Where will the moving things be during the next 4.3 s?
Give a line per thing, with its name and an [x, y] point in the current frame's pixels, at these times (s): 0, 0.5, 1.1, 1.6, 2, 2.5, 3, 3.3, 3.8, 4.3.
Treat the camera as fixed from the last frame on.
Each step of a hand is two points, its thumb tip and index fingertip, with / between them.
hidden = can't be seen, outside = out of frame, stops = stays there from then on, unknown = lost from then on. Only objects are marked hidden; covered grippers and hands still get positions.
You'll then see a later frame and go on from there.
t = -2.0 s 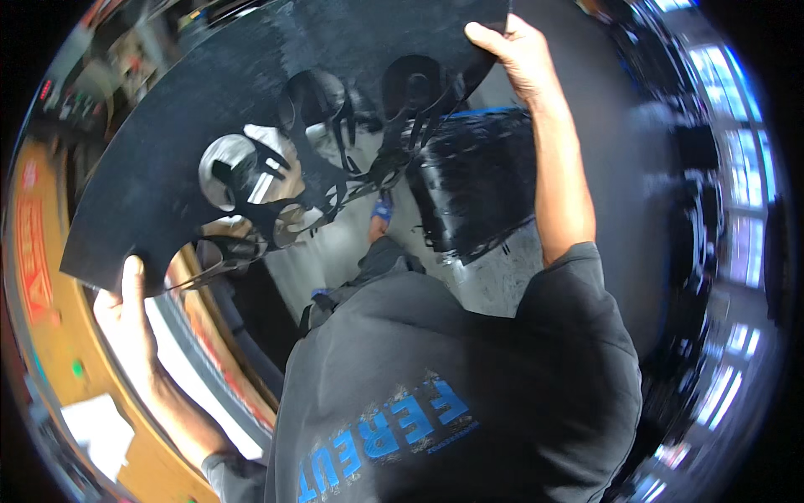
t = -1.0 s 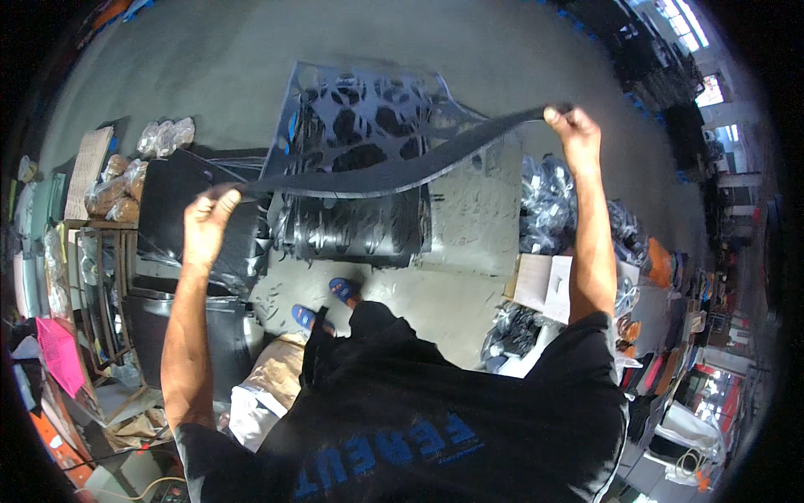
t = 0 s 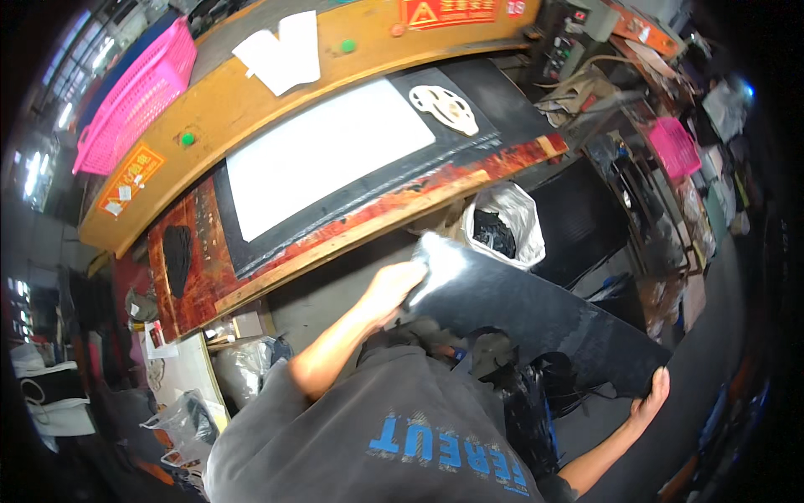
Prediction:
black rubber sheet with cut-out holes: [521, 329] [328, 182] [337, 178] [322, 187] [320, 194] stops
white oval cutting die: [443, 109] [443, 109] [443, 109] [456, 108] [287, 162] [266, 187] [274, 180] stops
left hand: [422, 271]/[428, 270] [263, 193]/[249, 177] [347, 214]/[338, 189] [355, 207]/[344, 185] [360, 197]/[349, 182] [356, 191]/[348, 178] [273, 225]/[245, 213] [270, 230]/[243, 212] [265, 224]/[244, 203] [263, 219]/[245, 198]
right hand: [660, 368]/[658, 358] [422, 100]/[440, 85] [387, 148]/[389, 139] [455, 118]/[462, 100] [323, 171]/[296, 155] [295, 197]/[268, 188] [323, 175]/[325, 146] [330, 186]/[323, 160] [322, 181]/[322, 162] [324, 177]/[325, 160]

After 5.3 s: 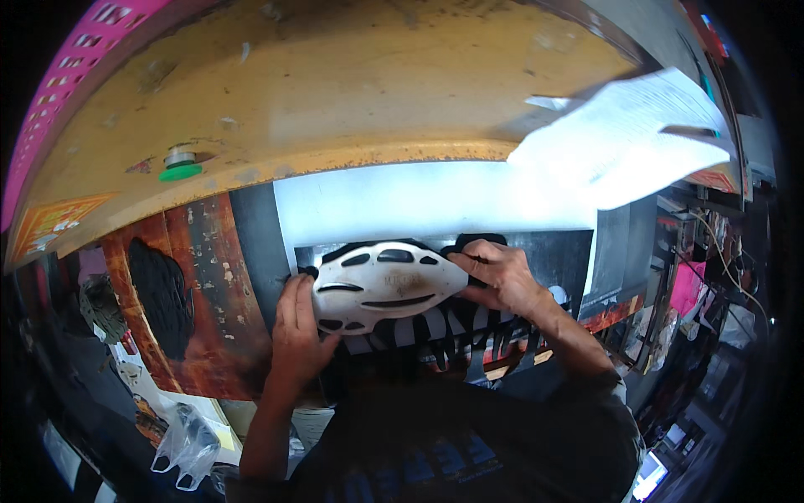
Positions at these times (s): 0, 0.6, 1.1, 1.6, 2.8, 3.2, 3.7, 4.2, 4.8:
white oval cutting die: [384, 284] [372, 286] [370, 278] [376, 284] [379, 282] [376, 278] [367, 267] [374, 252] [370, 266]
left hand: [334, 331]/[307, 276] [328, 315]/[309, 264] [324, 305]/[304, 254] [323, 308]/[300, 256] [314, 330]/[299, 277] [315, 327]/[303, 272] [300, 285]/[302, 234] [320, 275]/[307, 224] [313, 284]/[303, 238]
right hand: [462, 290]/[452, 257] [458, 278]/[453, 239] [453, 265]/[450, 228] [445, 273]/[446, 237] [454, 286]/[447, 255] [457, 279]/[448, 250] [451, 257]/[451, 215] [455, 247]/[452, 205] [451, 256]/[449, 211]

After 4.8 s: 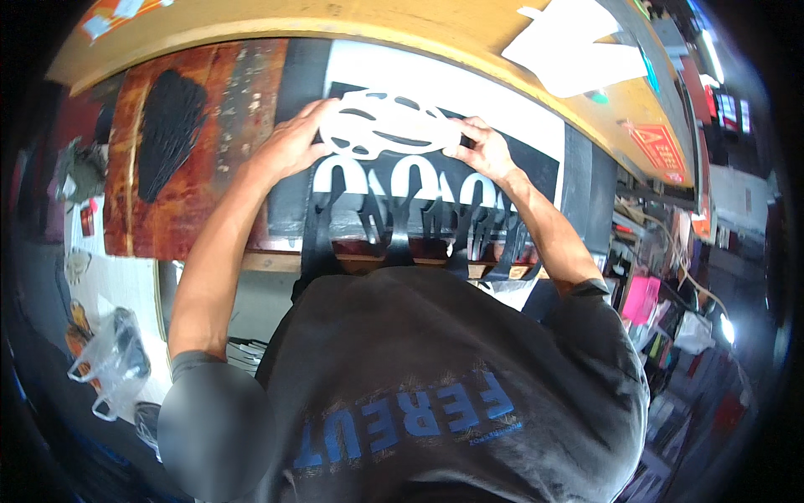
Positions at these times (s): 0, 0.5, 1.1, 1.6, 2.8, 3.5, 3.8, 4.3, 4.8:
red-brown sliding press table: [377, 157] [377, 157] [377, 157] [377, 157] [377, 157] [377, 157] [391, 172] [395, 178] [384, 177]
left hand: [326, 145]/[335, 98] [313, 154]/[326, 104] [309, 155]/[324, 106] [305, 172]/[317, 120] [312, 153]/[324, 102] [287, 210]/[282, 189] [298, 199]/[292, 202] [298, 166]/[290, 170] [297, 183]/[291, 189]
right hand: [445, 154]/[447, 123] [439, 159]/[442, 129] [441, 162]/[442, 131] [443, 170]/[443, 139] [443, 159]/[443, 128] [475, 141]/[484, 116] [504, 187]/[512, 173] [490, 213]/[497, 197] [427, 172]/[432, 149]

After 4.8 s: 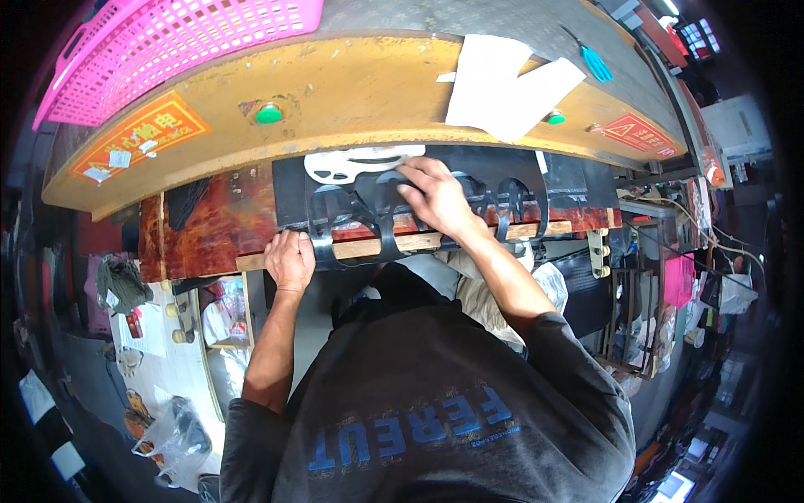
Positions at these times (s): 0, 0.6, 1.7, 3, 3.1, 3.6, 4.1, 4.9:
white oval cutting die: [363, 162] [364, 153] [348, 103] [348, 103] [348, 103] [348, 103] [348, 103] [488, 135]
red-brown sliding press table: [377, 211] [372, 200] [372, 204] [366, 164] [371, 165] [378, 181] [372, 205] [387, 243]
left hand: [303, 234]/[300, 241] [321, 246]/[316, 254] [346, 248]/[340, 228] [336, 145]/[328, 141] [332, 145]/[326, 146] [328, 161]/[322, 162] [300, 193]/[299, 186] [301, 229]/[295, 212]
right hand: [406, 190]/[404, 169] [374, 184]/[363, 165] [359, 179]/[357, 182] [359, 94]/[352, 95] [434, 127]/[434, 118] [432, 160]/[438, 153] [376, 188]/[365, 149] [501, 145]/[534, 98]

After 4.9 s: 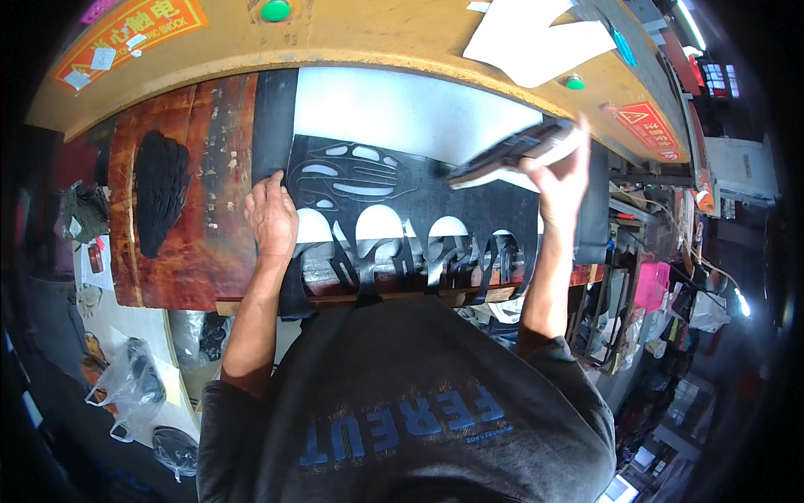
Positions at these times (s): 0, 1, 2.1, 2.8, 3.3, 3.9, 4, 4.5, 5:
black rubber sheet with cut-out holes: [415, 224] [415, 224] [415, 224] [415, 224] [420, 221] [430, 206] [439, 202] [446, 200] [446, 200]
white oval cutting die: [515, 152] [602, 251] [567, 191] stops
black slotted cut-out piece: [348, 176] [348, 176] [348, 176] [348, 176] [348, 164] [305, 146] [202, 150] [265, 132] [365, 121]
left hand: [283, 192]/[278, 173] [318, 201]/[319, 184] [422, 184]/[417, 151] [429, 185]/[426, 160] [431, 185]/[430, 144] [298, 114]/[291, 122] [179, 113]/[191, 123] [228, 116]/[239, 115] [307, 101]/[301, 85]
right hand: [525, 163]/[571, 117] [607, 254]/[633, 274] [437, 160]/[442, 145] [444, 155]/[445, 149] [445, 153]/[445, 147] [439, 151]/[441, 146] [441, 148]/[441, 143] [403, 153]/[414, 129] [375, 129]/[362, 123]

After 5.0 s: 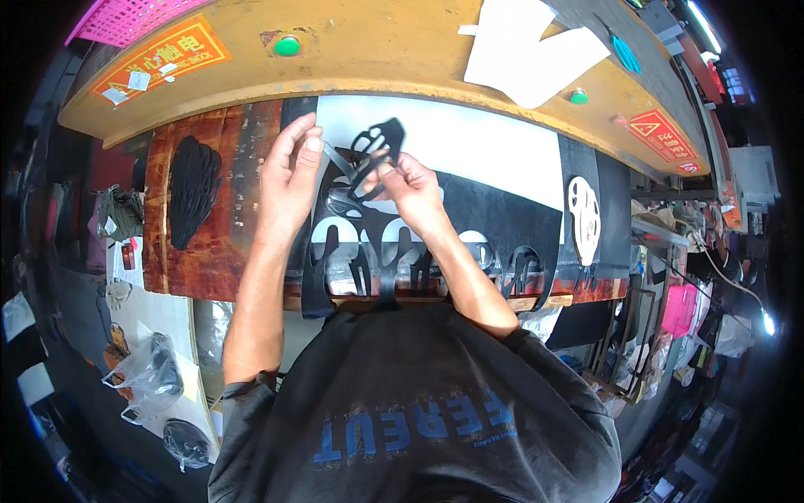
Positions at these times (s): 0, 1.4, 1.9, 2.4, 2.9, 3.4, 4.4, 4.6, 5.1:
black rubber sheet with cut-out holes: [446, 239] [446, 239] [446, 239] [446, 239] [456, 240] [495, 262] [538, 398] [510, 374] [597, 492]
black slotted cut-out piece: [371, 157] [369, 231] [375, 235] [372, 219] [353, 199] [354, 236] [344, 278] [337, 239] [435, 269]
left hand: [314, 141]/[311, 124] [312, 149]/[319, 151] [331, 146]/[338, 145] [309, 146]/[312, 140] [415, 213]/[419, 192] [333, 221]/[288, 193] [316, 241]/[316, 241] [292, 200]/[292, 215] [263, 228]/[292, 146]
right hand: [380, 164]/[369, 158] [448, 287]/[414, 276] [356, 211]/[357, 188] [382, 204]/[375, 181] [549, 259]/[572, 254] [536, 289]/[539, 277] [528, 366]/[524, 360] [522, 348]/[518, 342] [570, 441]/[591, 415]

